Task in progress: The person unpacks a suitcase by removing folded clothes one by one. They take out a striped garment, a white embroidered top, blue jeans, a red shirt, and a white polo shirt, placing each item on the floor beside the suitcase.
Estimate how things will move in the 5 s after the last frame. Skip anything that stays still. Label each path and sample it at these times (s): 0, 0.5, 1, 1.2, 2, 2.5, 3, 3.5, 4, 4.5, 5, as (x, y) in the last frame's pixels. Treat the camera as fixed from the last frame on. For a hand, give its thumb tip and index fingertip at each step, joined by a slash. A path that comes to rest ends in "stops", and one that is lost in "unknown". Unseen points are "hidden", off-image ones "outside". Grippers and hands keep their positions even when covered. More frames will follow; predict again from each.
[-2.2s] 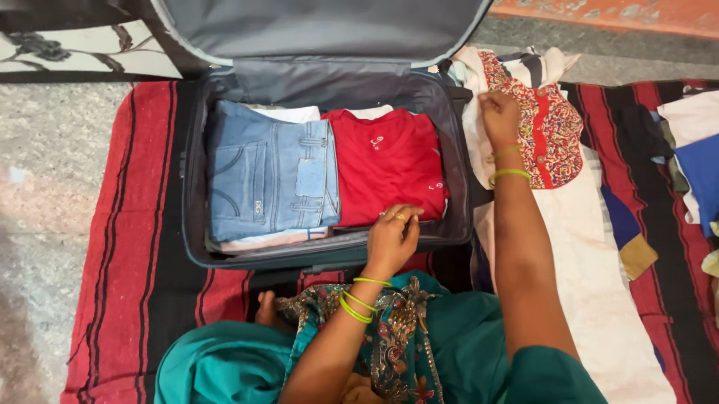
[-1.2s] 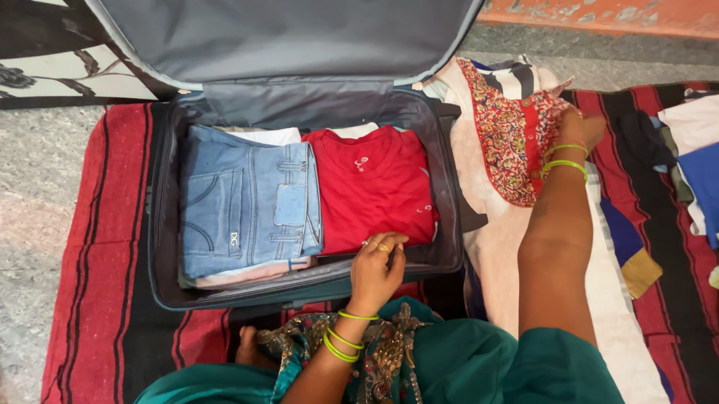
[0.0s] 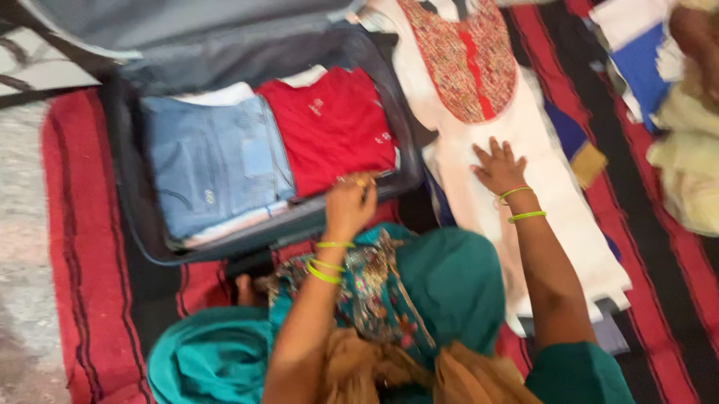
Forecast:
white embroidered top: (503, 151) (516, 178) (509, 175) (518, 171) (518, 173) (520, 176) (504, 193) stops
blue jeans: (216, 163) (216, 163) (216, 163) (216, 163) (216, 163) (216, 163) (216, 163) (216, 163) (216, 163) (216, 155) (200, 165)
left hand: (373, 183)/(376, 175) (452, 222)/(458, 213) (471, 200)/(461, 193) (469, 199)/(455, 190) (464, 206)/(465, 205) (463, 213)/(465, 203) (425, 226)/(429, 216) (293, 234)/(290, 221) (290, 226)/(287, 226) (248, 209)/(240, 190) (248, 204)/(232, 166)
right hand: (473, 170)/(475, 144) (507, 292)/(507, 279) (586, 247)/(605, 243) (603, 255)/(614, 255) (609, 280)/(615, 270) (531, 288)/(546, 262) (511, 235)/(516, 221) (314, 236)/(313, 211) (279, 181)/(295, 153) (287, 171)/(286, 158) (274, 170)/(267, 154)

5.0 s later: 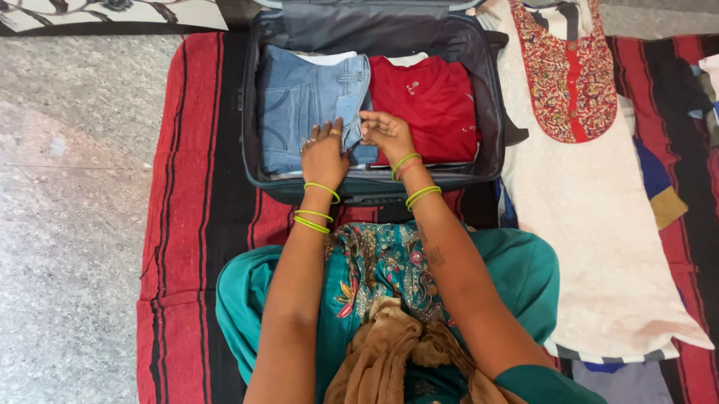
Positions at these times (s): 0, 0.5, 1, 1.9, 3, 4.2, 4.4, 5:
blue jeans: (315, 109) (317, 105) (307, 106) (298, 110) (298, 113) (299, 108) (316, 101) (372, 151)
left hand: (343, 153)/(339, 116) (312, 123)/(306, 114) (271, 113)/(268, 105) (241, 114)/(236, 104) (239, 115)/(233, 106) (232, 114)/(229, 102) (229, 125)/(228, 107) (270, 169)/(258, 154)
right hand: (367, 131)/(364, 116) (360, 141)/(360, 123) (353, 151)/(345, 129) (347, 153)/(349, 129) (364, 139)/(377, 128) (383, 107)/(382, 94) (429, 88)/(430, 67) (503, 153)/(508, 143)

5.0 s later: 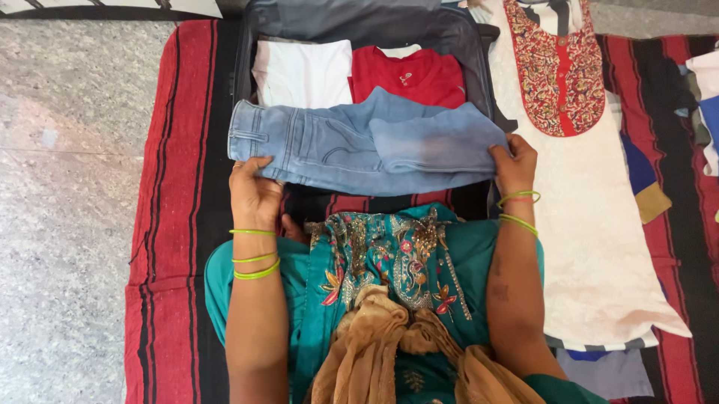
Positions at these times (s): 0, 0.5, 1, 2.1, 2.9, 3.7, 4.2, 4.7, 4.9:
blue jeans: (368, 144) (368, 149) (367, 149) (399, 146) (417, 147) (387, 159) stops
left hand: (267, 159)/(255, 144) (266, 151)/(257, 140) (263, 153)/(256, 140) (262, 151)/(256, 139) (262, 150)/(258, 132) (207, 165)/(221, 140) (231, 159)/(240, 143) (268, 163)/(247, 151) (288, 170)/(263, 159)
right hand: (494, 149)/(499, 140) (391, 178)/(403, 143) (430, 141)/(443, 157) (561, 143)/(549, 136) (577, 154)/(577, 135) (540, 155)/(549, 144) (590, 160)/(562, 146) (566, 156)/(552, 144) (558, 157)/(556, 146)

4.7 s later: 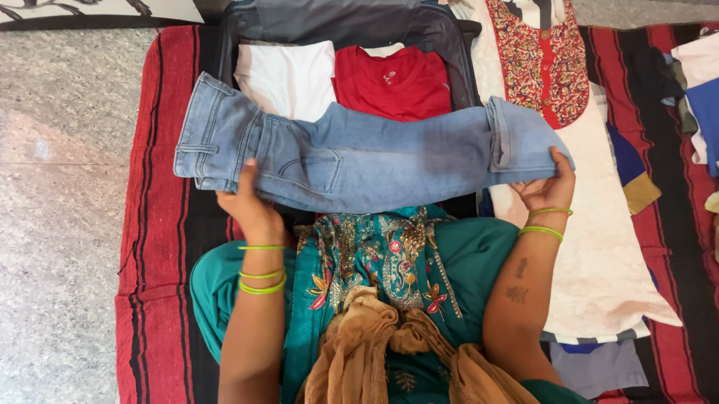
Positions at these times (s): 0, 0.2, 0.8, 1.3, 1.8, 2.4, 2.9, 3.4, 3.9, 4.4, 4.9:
blue jeans: (376, 157) (379, 158) (442, 176) (543, 210) (620, 140) (577, 145) (550, 145) (551, 152) stops
left hand: (253, 163)/(232, 151) (275, 170)/(249, 160) (315, 135)/(300, 112) (519, 47)/(517, 28) outside (465, 157)/(463, 147) (460, 156)/(461, 153) (455, 155)/(456, 151) (453, 157)/(451, 155) (447, 172)/(447, 165) (371, 188)/(369, 168)
right hand: (557, 151)/(543, 140) (549, 152)/(547, 141) (661, 200)/(664, 166) outside outside (637, 257)/(653, 248) (609, 271)/(603, 261) (581, 302)/(597, 294) (582, 257)/(620, 250) (527, 237)/(554, 226) (410, 142)/(412, 126)

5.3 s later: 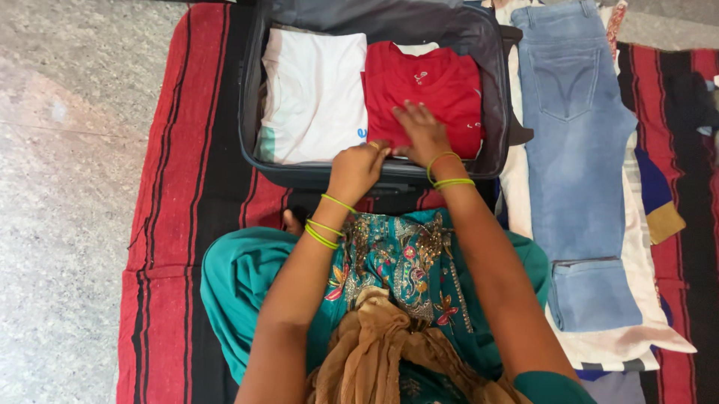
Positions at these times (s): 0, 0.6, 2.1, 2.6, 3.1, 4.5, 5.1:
red shirt: (424, 100) (418, 95) (367, 170) (371, 173) (378, 169) (391, 165) (387, 166)
left hand: (389, 152)/(384, 150) (379, 154)/(378, 152) (301, 108)/(332, 114) (330, 119)/(340, 122) (327, 144)/(333, 125) (323, 112)/(343, 125) (356, 147)/(357, 126)
right hand: (397, 157)/(396, 113) (407, 120)/(403, 106) (424, 206)/(399, 201) (429, 185)/(426, 192) (438, 178)/(440, 170) (349, 182)/(352, 179) (415, 154)/(411, 142)

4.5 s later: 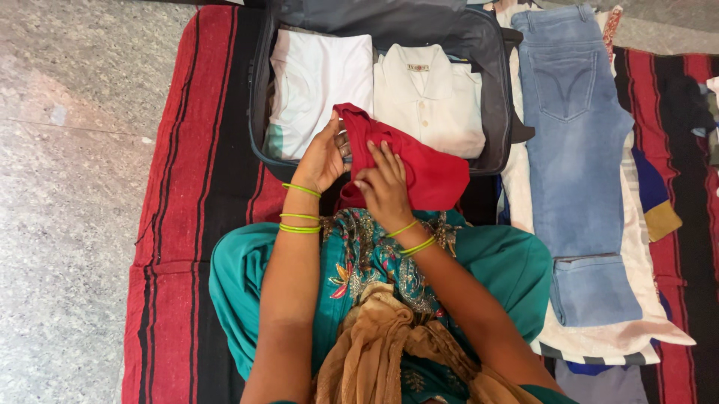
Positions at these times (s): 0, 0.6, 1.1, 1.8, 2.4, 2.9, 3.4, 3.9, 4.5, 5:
red shirt: (402, 163) (397, 163) (400, 160) (401, 159) (400, 161) (399, 160) (417, 143) (435, 144) (382, 135) (350, 140)
left hand: (334, 109)/(353, 123) (366, 145)/(367, 124) (364, 146)/(366, 123) (360, 147)/(366, 123) (360, 149)/(368, 127) (363, 151)/(373, 131) (362, 148)/(372, 128) (363, 148)/(374, 127) (378, 150)/(382, 125) (346, 137)/(366, 123)
right hand: (359, 180)/(362, 177) (425, 152)/(420, 141) (377, 188)/(383, 164) (373, 173)/(373, 165) (378, 166)/(383, 157) (373, 153)/(373, 141) (468, 132)/(468, 127) (500, 137)/(496, 121) (418, 124)/(414, 117) (436, 156)/(432, 158)

